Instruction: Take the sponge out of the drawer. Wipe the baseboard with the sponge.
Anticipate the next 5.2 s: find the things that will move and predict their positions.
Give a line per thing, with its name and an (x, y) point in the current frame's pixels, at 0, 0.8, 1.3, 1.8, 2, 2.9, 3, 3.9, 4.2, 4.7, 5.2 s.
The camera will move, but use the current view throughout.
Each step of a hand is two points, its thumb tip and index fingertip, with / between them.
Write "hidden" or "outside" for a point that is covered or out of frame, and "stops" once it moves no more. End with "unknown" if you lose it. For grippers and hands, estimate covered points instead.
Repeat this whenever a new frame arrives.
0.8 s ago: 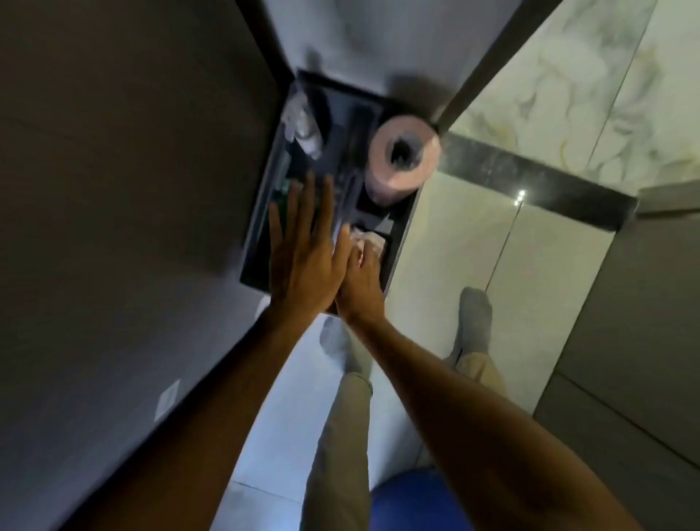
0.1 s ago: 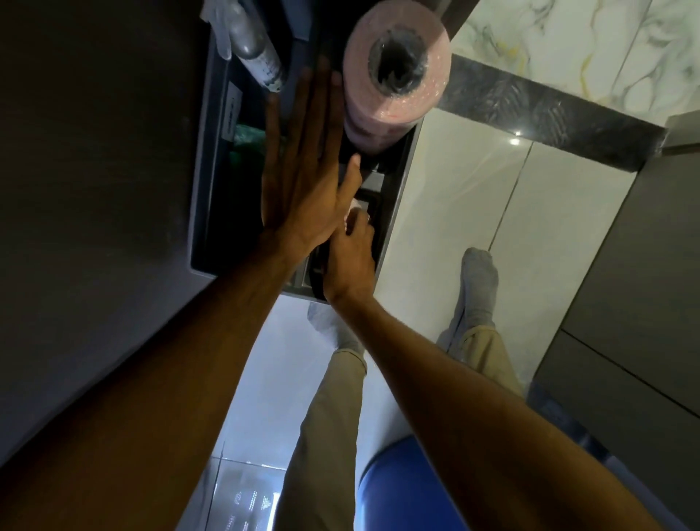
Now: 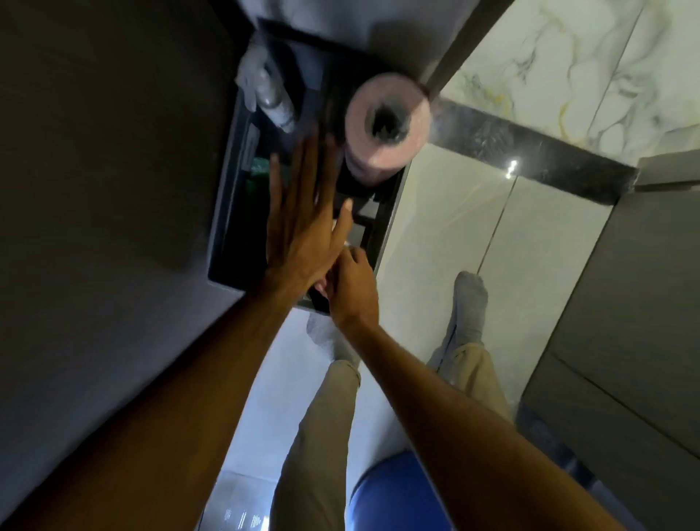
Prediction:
pink and white striped sponge cloth: (334, 268) (577, 177) (465, 142) (474, 146) (448, 109) (495, 129) (476, 143) (537, 149) (586, 182) (600, 183) (607, 167)
left hand: (351, 202)/(324, 143) (541, 219)/(523, 189) (445, 188)/(437, 163) (433, 184)/(422, 164) (430, 181)/(419, 161) (439, 187)/(424, 163) (440, 188)/(425, 163) (482, 203)/(483, 173) (493, 206)/(501, 178) (499, 203)/(505, 175) (501, 202)/(505, 174)
right hand: (326, 257)/(333, 249) (582, 177)/(567, 170) (449, 154)/(456, 136) (464, 166)/(474, 137) (435, 125)/(446, 96) (472, 143)/(491, 119) (462, 161)/(471, 136) (516, 169)/(536, 147) (569, 188)/(596, 173) (582, 182)/(609, 168) (588, 164)/(620, 153)

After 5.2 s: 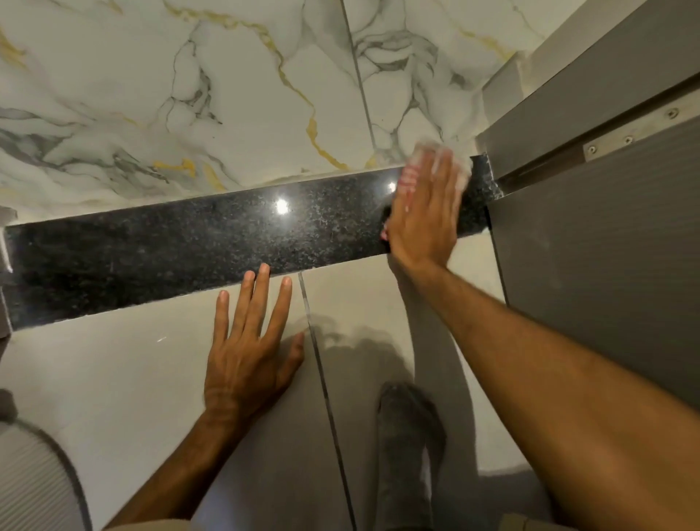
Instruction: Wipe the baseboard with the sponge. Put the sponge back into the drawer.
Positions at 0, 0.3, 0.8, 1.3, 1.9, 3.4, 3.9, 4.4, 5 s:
pink and white striped sponge cloth: (432, 178) (416, 254) (444, 242) (465, 251) (344, 212) (117, 213) (188, 303) hidden hidden
left hand: (300, 330)/(280, 278) (299, 329)/(277, 280) (294, 329)/(277, 279) (290, 326)/(272, 277) (208, 366)/(173, 324) (179, 388)/(125, 362) (173, 397)/(121, 369) unknown
right hand: (402, 189)/(435, 148) (404, 272)/(430, 228) (423, 268)/(459, 230) (437, 258)/(469, 226) (305, 235)/(319, 184) (100, 250)/(97, 190) (245, 349)/(191, 305) unknown

